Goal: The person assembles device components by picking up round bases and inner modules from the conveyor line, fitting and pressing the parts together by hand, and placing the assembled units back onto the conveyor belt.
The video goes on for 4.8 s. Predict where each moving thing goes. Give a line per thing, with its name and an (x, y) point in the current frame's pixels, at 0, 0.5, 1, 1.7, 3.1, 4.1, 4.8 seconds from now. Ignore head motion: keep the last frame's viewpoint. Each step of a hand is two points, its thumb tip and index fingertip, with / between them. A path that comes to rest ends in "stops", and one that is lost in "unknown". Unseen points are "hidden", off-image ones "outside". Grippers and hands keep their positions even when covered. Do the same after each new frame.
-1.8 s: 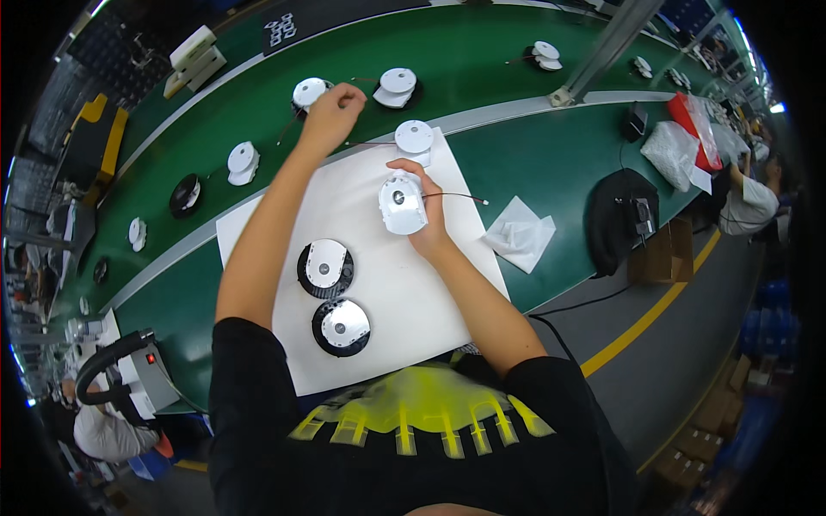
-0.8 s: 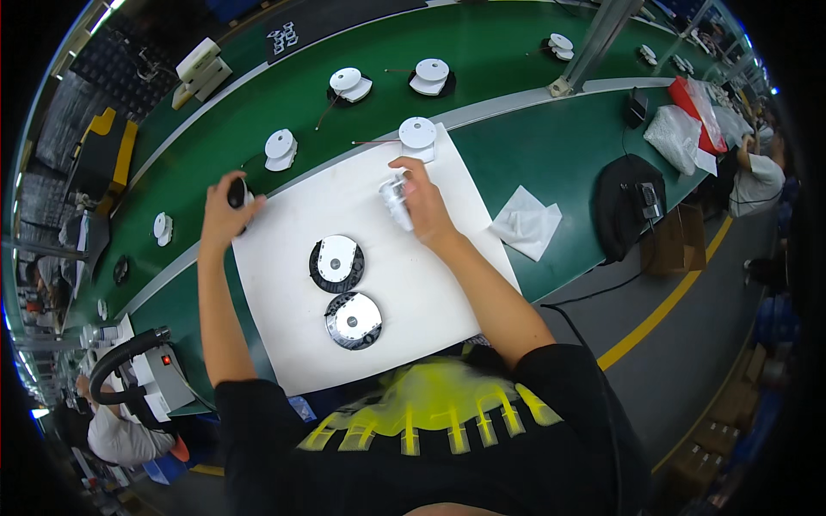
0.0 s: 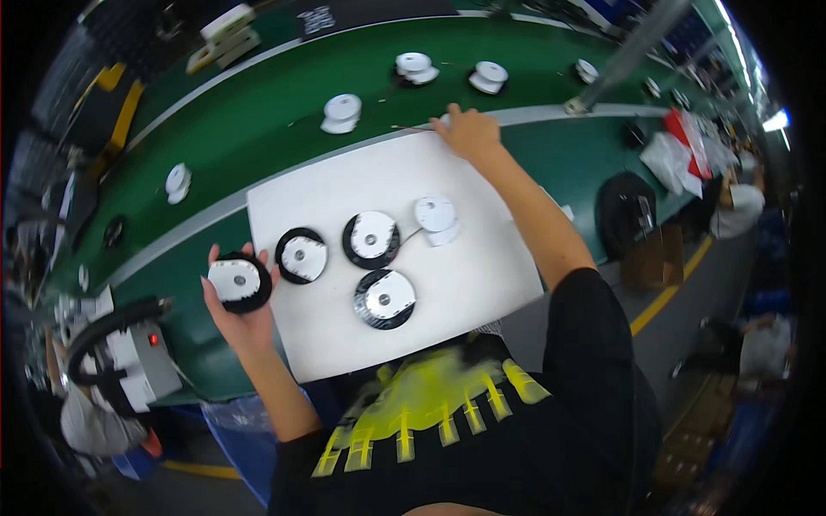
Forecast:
white inner module with wire: (445, 123) (407, 146) (211, 291) (245, 274) (442, 273) (349, 310) (360, 272)
round black base with white plate: (239, 281) (198, 297) (239, 388) (203, 335) (345, 300) (323, 324) (340, 283)
left hand: (203, 282)/(222, 247) (184, 295)/(187, 265) (225, 396)/(212, 368) (186, 341)/(183, 311) (260, 288)/(308, 221) (323, 354)/(313, 265) (350, 306)/(327, 227)
right hand: (436, 127)/(455, 115) (416, 116)/(401, 110) (213, 249)/(199, 269) (241, 229)/(224, 247) (488, 233)/(435, 215) (353, 322)/(348, 272) (364, 283)/(328, 220)

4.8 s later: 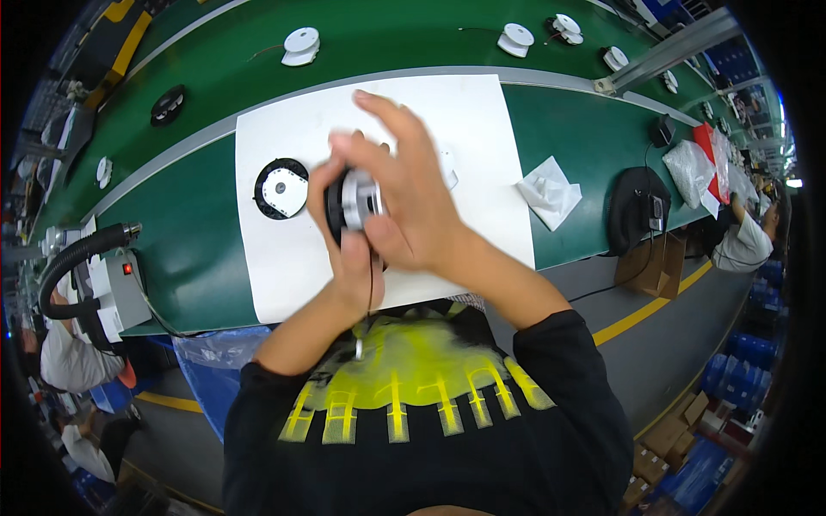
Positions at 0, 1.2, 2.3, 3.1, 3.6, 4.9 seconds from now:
white inner module with wire: (361, 201) (604, 51) stops
white inner module with wire: (515, 40) (549, 36) (171, 229) (241, 285) (307, 234) (561, 31)
round black base with white plate: (338, 206) (443, 34) (443, 34) (443, 34) (443, 34) hidden
round black base with white plate: (281, 188) (249, 201) (176, 301) (264, 225) (291, 224) (550, 36)
left hand: (344, 239)/(331, 152) (225, 203)/(238, 191) (157, 311)/(154, 278) (211, 223)/(254, 148) (269, 252)/(294, 156) (334, 41)/(318, 2)
right hand: (364, 215)/(334, 140) (568, 29)/(557, 22) (186, 178)/(170, 187) (320, 215)/(317, 162) (322, 229)/(318, 178) (547, 34)/(557, 22)

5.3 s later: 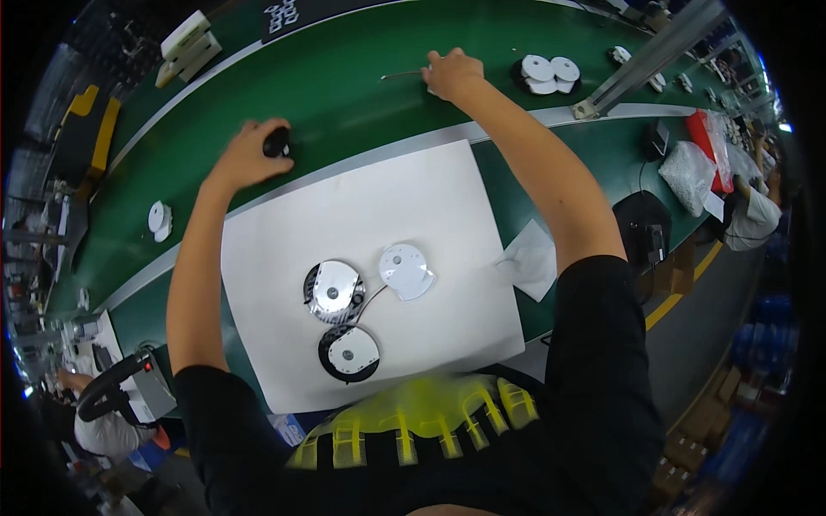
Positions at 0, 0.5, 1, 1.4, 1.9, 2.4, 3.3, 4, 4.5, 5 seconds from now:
white inner module with wire: (436, 77) (336, 162) (192, 308) (178, 317) (199, 310) (260, 340) (260, 417) (306, 419) (318, 120) (318, 120)
round black base with white plate: (275, 139) (213, 290) (207, 378) (204, 400) (216, 400) (199, 312) (250, 399) (283, 414) (324, 123) (324, 123)
round black base with white plate: (280, 148) (237, 327) stops
left hand: (280, 172)/(279, 135) (179, 308)/(181, 284) (186, 410)/(182, 374) (187, 425)/(179, 394) (189, 426)/(182, 399) (166, 335)/(168, 306) (233, 435)/(234, 344) (263, 364)/(276, 285) (311, 92)/(338, 95) (219, 277)/(214, 265)
right hand: (423, 69)/(435, 58) (307, 132)/(278, 149) (178, 295)/(174, 304) (171, 300)/(165, 316) (190, 304)/(177, 314) (232, 311)/(202, 328) (268, 413)/(253, 379) (301, 428)/(250, 405) (368, 233)/(370, 201) (364, 233)/(357, 216)

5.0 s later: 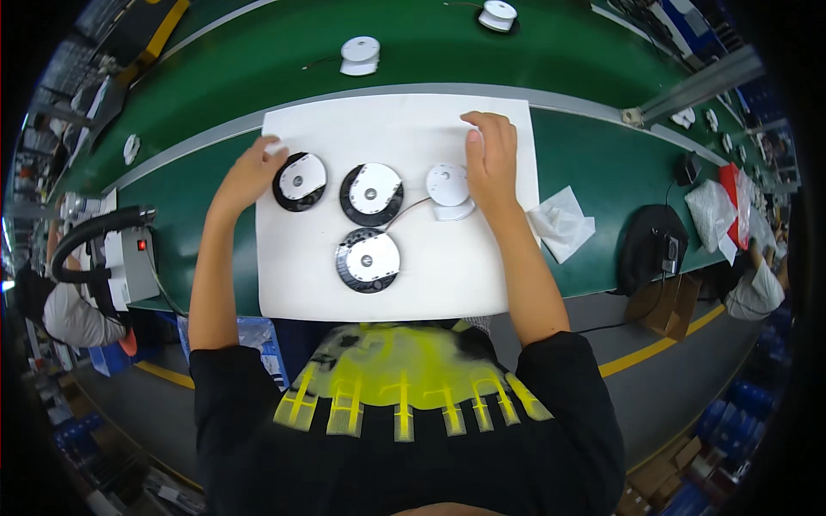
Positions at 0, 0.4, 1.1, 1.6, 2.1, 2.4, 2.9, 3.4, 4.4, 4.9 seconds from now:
white inner module with wire: (360, 55) (369, 58) (233, 140) (204, 201) (239, 255) (218, 267) (208, 281) (258, 281) (466, 25) (470, 33)
round black base with white plate: (368, 259) (368, 259) (368, 259) (368, 259) (368, 259) (368, 259) (368, 259) (368, 259) (368, 259) (309, 286)
round black base with white plate: (298, 181) (248, 206) (160, 250) (164, 314) (174, 243) (125, 322) (98, 340) (221, 303) (448, 32) (399, 49)
left hand: (287, 150)/(280, 142) (253, 200)/(257, 187) (171, 223)/(190, 188) (168, 299)/(176, 265) (179, 212)/(193, 175) (178, 256)/(213, 190) (205, 295)/(224, 209) (238, 306)/(251, 219) (336, 283)/(316, 251) (296, 285)/(302, 270)
right hand: (471, 136)/(467, 120) (378, 59)/(388, 44) (246, 91)/(225, 110) (209, 165)/(193, 181) (265, 177)/(227, 200) (265, 251)/(263, 201) (247, 282)/(243, 233) (263, 307)/(219, 270) (460, 40)/(463, 18) (431, 150)/(445, 118)

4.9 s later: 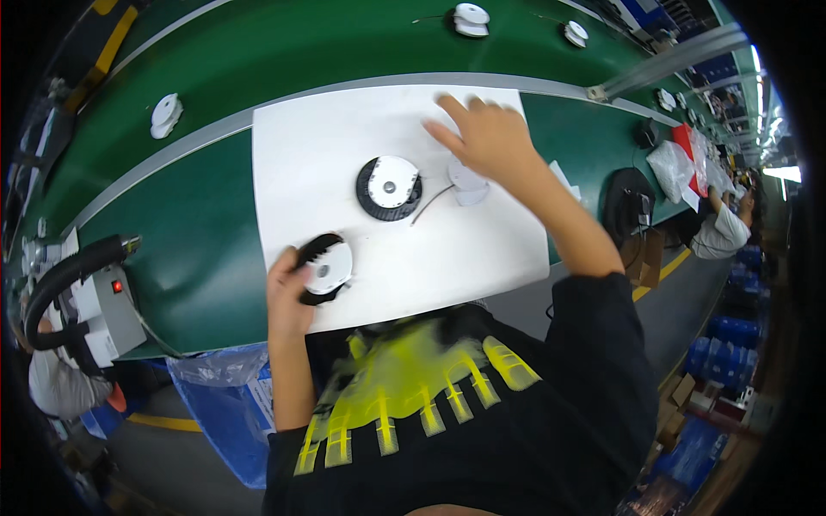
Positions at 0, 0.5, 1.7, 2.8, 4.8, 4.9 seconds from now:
white inner module with wire: (467, 183) (476, 146) (199, 204) (332, 236) (418, 35) (418, 35)
white inner module with wire: (165, 116) (165, 116) (165, 116) (165, 116) (331, 60) (335, 61)
round black base with white plate: (388, 187) (388, 187) (388, 187) hidden (209, 239) (200, 238)
round black base with white plate: (323, 268) (192, 210) (193, 299) (306, 231) (403, 42) (403, 42)
left hand: (310, 268)/(314, 252) (154, 220)/(165, 184) (164, 311)/(169, 273) (271, 254)/(306, 156) (179, 240)/(190, 204) (169, 239)/(181, 203)
right hand: (433, 126)/(443, 98) (474, 149)/(472, 115) (208, 156)/(184, 178) (331, 244)/(334, 189) (313, 59)/(319, 40) (318, 61)/(318, 41)

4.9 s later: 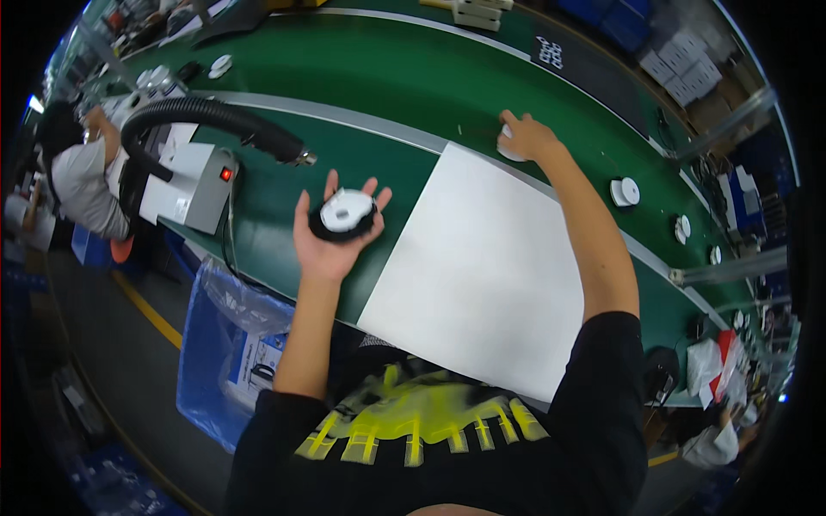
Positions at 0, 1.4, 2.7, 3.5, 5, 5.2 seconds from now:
white inner module with wire: (510, 143) (369, 183) (469, 283) (471, 299) (464, 319) (461, 315)
round black base with white plate: (343, 215) (278, 242) (513, 302) (511, 316) (519, 321) (519, 315)
left hand: (306, 193)/(338, 172) (245, 224)/(270, 199) (473, 314)/(508, 241) (484, 348)/(491, 254) (508, 342)/(501, 249) (506, 336)/(493, 243)
right hand: (499, 135)/(505, 117) (382, 155)/(350, 150) (499, 315)/(519, 269) (515, 350)/(490, 289) (558, 404)/(515, 320) (551, 406)/(517, 322)

